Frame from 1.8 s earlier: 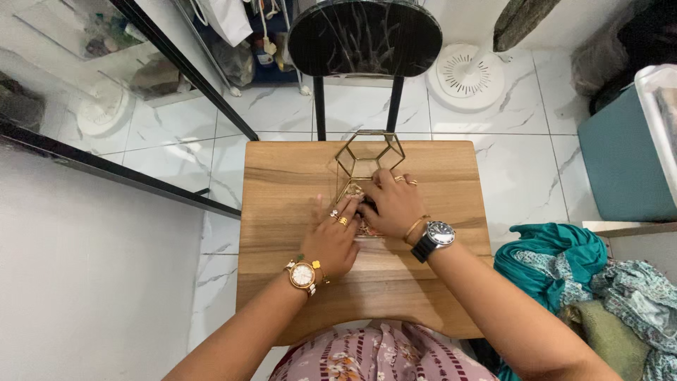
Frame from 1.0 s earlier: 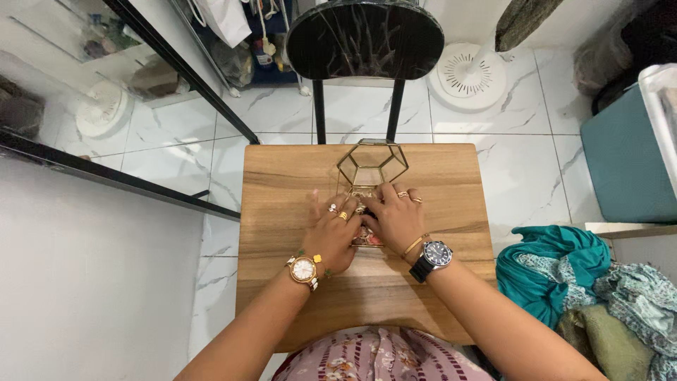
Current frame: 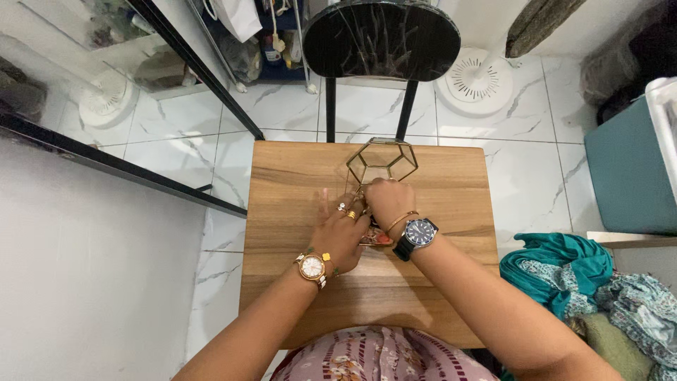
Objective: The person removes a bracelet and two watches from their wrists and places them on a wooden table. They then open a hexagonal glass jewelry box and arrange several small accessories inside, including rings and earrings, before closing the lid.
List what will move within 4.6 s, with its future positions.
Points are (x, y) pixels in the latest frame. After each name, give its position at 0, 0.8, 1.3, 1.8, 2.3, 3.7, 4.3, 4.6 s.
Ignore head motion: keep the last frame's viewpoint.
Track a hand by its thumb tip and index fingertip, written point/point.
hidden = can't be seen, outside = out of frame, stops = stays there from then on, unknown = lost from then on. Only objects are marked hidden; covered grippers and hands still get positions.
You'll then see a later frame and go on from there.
right hand: (376, 197)/(376, 200) (370, 194)/(378, 197) (369, 198)/(373, 199) (374, 197)/(379, 196) (394, 197)/(392, 196) (393, 191)/(389, 184) (373, 195)/(382, 198) (370, 194)/(364, 193)

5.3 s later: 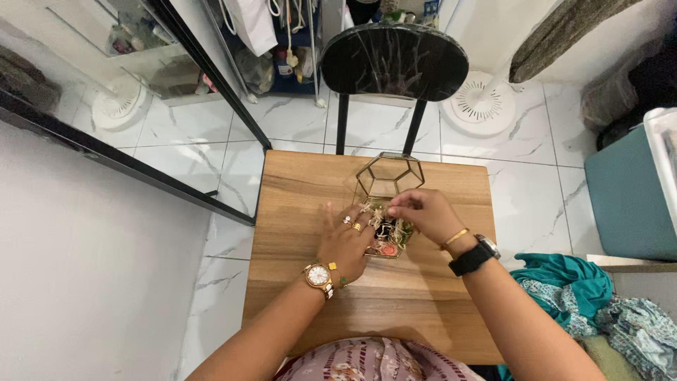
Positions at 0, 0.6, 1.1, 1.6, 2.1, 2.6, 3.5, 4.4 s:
gold ring with black stone: hidden (394, 213) (386, 212) (377, 216) (410, 206) (407, 226) (396, 223) hidden
left hand: (361, 255)/(370, 239) (393, 230)/(389, 213) (384, 220)/(379, 212) (381, 220)/(357, 176) (391, 263)/(410, 233) (390, 303)/(399, 283) (373, 273)/(370, 263) (396, 264)/(425, 250)
right hand: (393, 212)/(392, 210) (403, 213)/(401, 222) (395, 212)/(389, 204) (385, 235)/(382, 212) (415, 212)/(415, 194) (413, 234)/(407, 215) (406, 230)/(398, 219) (416, 226)/(402, 206)

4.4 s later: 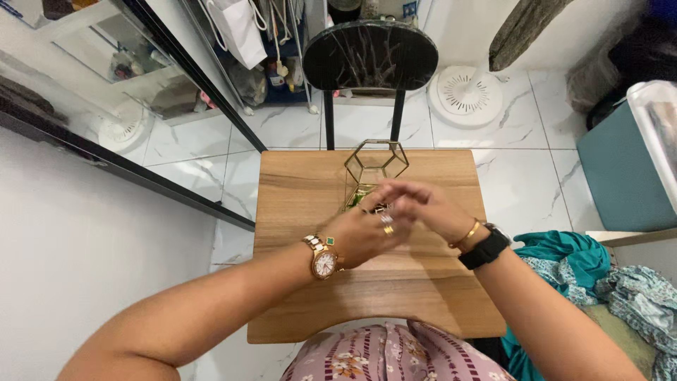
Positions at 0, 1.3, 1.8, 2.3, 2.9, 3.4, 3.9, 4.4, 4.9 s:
gold ring with black stone: hidden (295, 209) (310, 206) (309, 199) (303, 195) (312, 205) hidden hidden hidden
gold openwork ring: hidden hidden hidden hidden (365, 198) (375, 203) (374, 201) (386, 200) (401, 216)
left hand: (384, 242)/(411, 227) (353, 216)/(352, 189) (368, 215)/(366, 198) (365, 201)/(363, 201) (359, 196)/(354, 204) (374, 204)/(373, 205) (374, 213)/(373, 206) (380, 209)/(385, 197) (398, 226)/(399, 212)
right hand: (400, 204)/(386, 187) (391, 230)/(398, 230) (390, 205)/(388, 209) (384, 207)/(386, 205) (385, 214)/(374, 196) (377, 207)/(378, 199) (377, 210)/(377, 194) (384, 273)/(374, 243) (394, 298)/(403, 262)

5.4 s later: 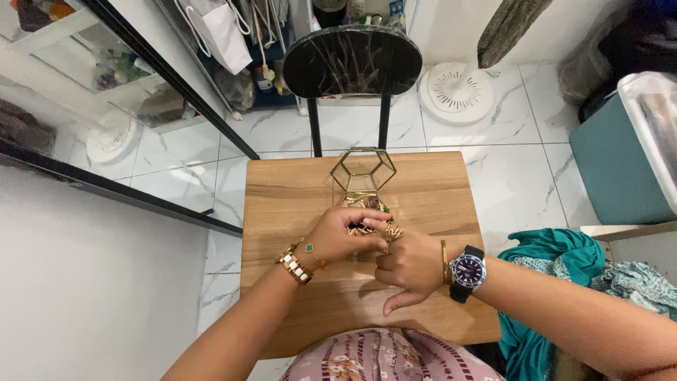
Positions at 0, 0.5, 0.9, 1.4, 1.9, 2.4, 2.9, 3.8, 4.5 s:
gold openwork ring: (388, 231) (375, 221) (365, 213) (370, 219) (373, 229) (374, 224) (395, 195) (407, 179) (390, 179)
left hand: (382, 245)/(387, 222) (364, 219)/(366, 209) (361, 223)/(364, 209) (364, 228)/(368, 213) (369, 238)/(372, 221) (369, 233)/(373, 207) (351, 233)/(355, 193) (351, 236)/(340, 189) (345, 235)/(344, 196)
right hand: (388, 313)/(393, 277) (384, 304)/(379, 263) (388, 279)/(387, 244) (385, 272)/(382, 241) (383, 281)/(376, 249) (378, 275)/(376, 251) (371, 235)/(366, 193) (391, 208)/(383, 199) (368, 216)/(368, 211)

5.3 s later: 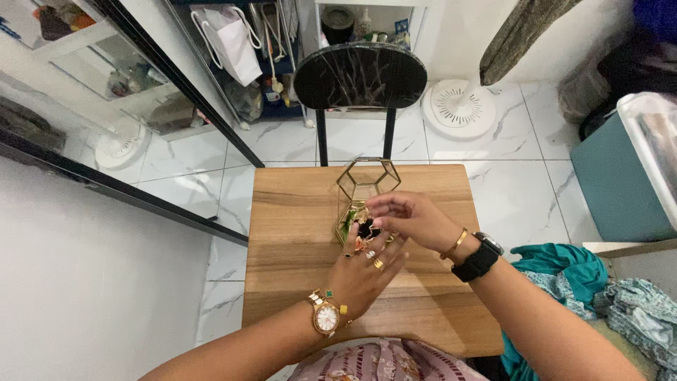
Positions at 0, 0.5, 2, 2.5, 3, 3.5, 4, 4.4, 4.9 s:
gold ring with black stone: (347, 255) (343, 244) (341, 248) (337, 242) (334, 243) (334, 240) (337, 242) (327, 240) (300, 243)
thin gold ring: (371, 216) (383, 210) (385, 220) (381, 233) (376, 236) (376, 238) (388, 240) (370, 234) hidden
left hand: (383, 279)/(405, 255) (376, 269)/(396, 238) (372, 272)/(395, 239) (370, 259)/(395, 230) (371, 252)/(387, 231) (372, 253)/(383, 234) (370, 275)/(397, 235) (367, 264)/(388, 219) (364, 255)/(356, 206)
right hand: (379, 223)/(369, 206) (390, 217)/(378, 199) (391, 218)/(393, 232) (385, 223)/(376, 222) (376, 237)/(371, 235) (379, 242)/(371, 238) (390, 233)/(386, 228) (385, 233)/(374, 215) (366, 266)/(362, 216)

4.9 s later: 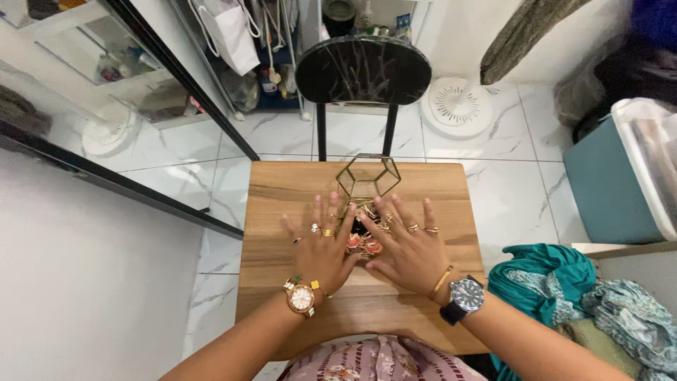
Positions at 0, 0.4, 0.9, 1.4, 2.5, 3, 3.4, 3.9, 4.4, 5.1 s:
gold ring with black stone: (296, 240) (296, 237) (291, 248) (295, 244) (294, 202) (289, 201) (280, 195) (285, 191) (277, 207) (279, 204)
gold openwork ring: (388, 217) (390, 219) (405, 206) (377, 198) hidden hidden hidden hidden hidden hidden
left hand: (361, 254)/(354, 204) (368, 272)/(352, 204) (350, 269)/(345, 230) (351, 257)/(349, 231) (354, 211)/(353, 213) (347, 204)/(350, 206) (340, 193)/(347, 194) (351, 197)/(351, 198) (341, 203)/(337, 203) (342, 197)/(338, 197)
right hand: (363, 265)/(361, 214) (365, 270)/(361, 218) (389, 236)/(387, 234) (376, 230)/(375, 231) (381, 219)/(370, 227) (382, 242)/(369, 236) (379, 243)/(372, 242) (368, 219)/(357, 214) (396, 228)/(389, 228) (385, 245)/(375, 237)

